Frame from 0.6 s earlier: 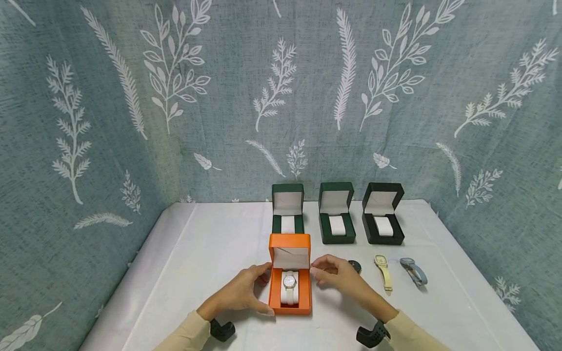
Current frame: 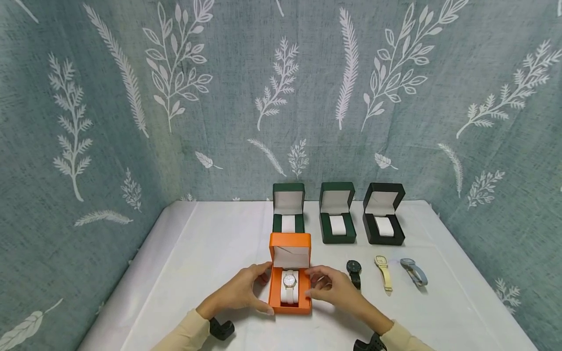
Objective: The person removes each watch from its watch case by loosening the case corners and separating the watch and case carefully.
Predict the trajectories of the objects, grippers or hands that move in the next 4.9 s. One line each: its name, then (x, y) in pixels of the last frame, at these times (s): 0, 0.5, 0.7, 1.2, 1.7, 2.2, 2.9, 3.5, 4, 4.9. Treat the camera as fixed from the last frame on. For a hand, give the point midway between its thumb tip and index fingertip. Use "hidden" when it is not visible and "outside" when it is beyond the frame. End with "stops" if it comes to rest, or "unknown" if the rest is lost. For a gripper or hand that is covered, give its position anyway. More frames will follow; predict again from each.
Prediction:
left hand: (267, 283) (267, 284) (266, 283) (273, 282) (279, 284) (280, 285) (280, 284) (281, 284) (281, 281) (282, 277)

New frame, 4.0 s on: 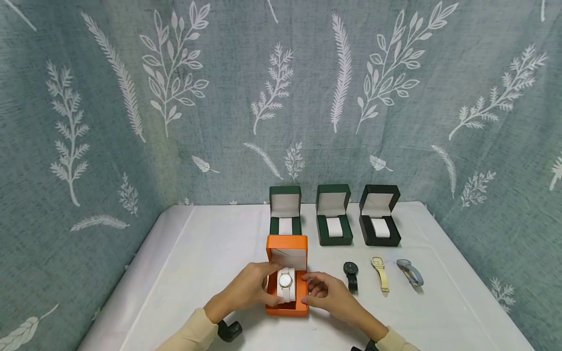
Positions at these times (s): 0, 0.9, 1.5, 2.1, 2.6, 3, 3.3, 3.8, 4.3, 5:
white-strap watch: (285, 282) (288, 278) (289, 279) (289, 277) (291, 278) (294, 277) (295, 278) (296, 276) (297, 276) (302, 277)
right hand: (295, 287) (291, 282) (282, 280) (280, 279) (279, 280) (282, 280) (281, 281) (284, 279) (285, 278) (291, 279)

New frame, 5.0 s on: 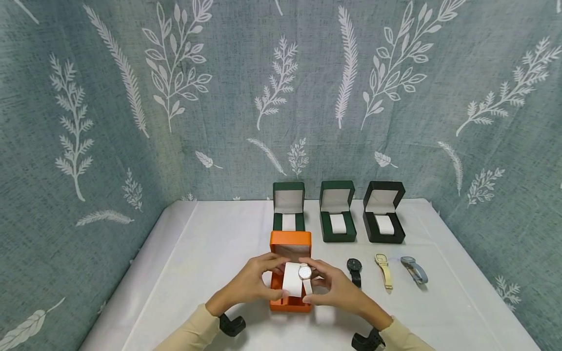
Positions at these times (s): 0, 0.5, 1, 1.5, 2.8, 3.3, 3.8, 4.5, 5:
white-strap watch: (306, 274) (321, 272) (327, 271) (328, 272) (317, 267) (318, 267) (324, 268) stops
right hand: (294, 276) (308, 272) (315, 272) (316, 271) (315, 262) (311, 266) (315, 266) (316, 266) (306, 271)

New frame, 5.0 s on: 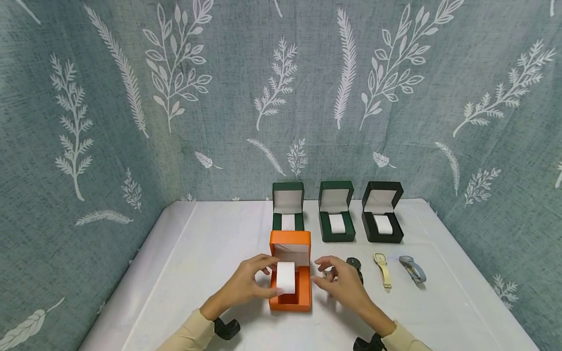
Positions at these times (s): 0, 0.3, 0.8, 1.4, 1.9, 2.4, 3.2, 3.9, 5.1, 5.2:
left hand: (275, 274) (275, 274) (276, 274) (278, 276) (280, 276) (281, 277) (282, 279) (280, 280) (266, 283) (265, 282)
right hand: (306, 270) (299, 278) (297, 281) (294, 281) (294, 282) (294, 282) (294, 283) (294, 282) (296, 291) (296, 291)

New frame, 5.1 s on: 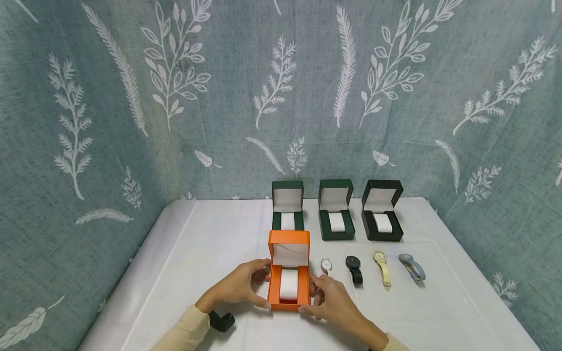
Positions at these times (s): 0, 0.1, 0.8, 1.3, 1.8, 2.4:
orange watch box: (289, 270) (288, 269) (268, 251) (249, 237) (237, 227) (232, 223)
white watch cushion: (289, 285) (287, 285) (269, 267) (251, 253) (238, 240) (233, 235)
left hand: (266, 281) (265, 281) (247, 265) (229, 252) (217, 240) (213, 234)
right hand: (295, 289) (295, 289) (276, 271) (259, 255) (244, 243) (238, 236)

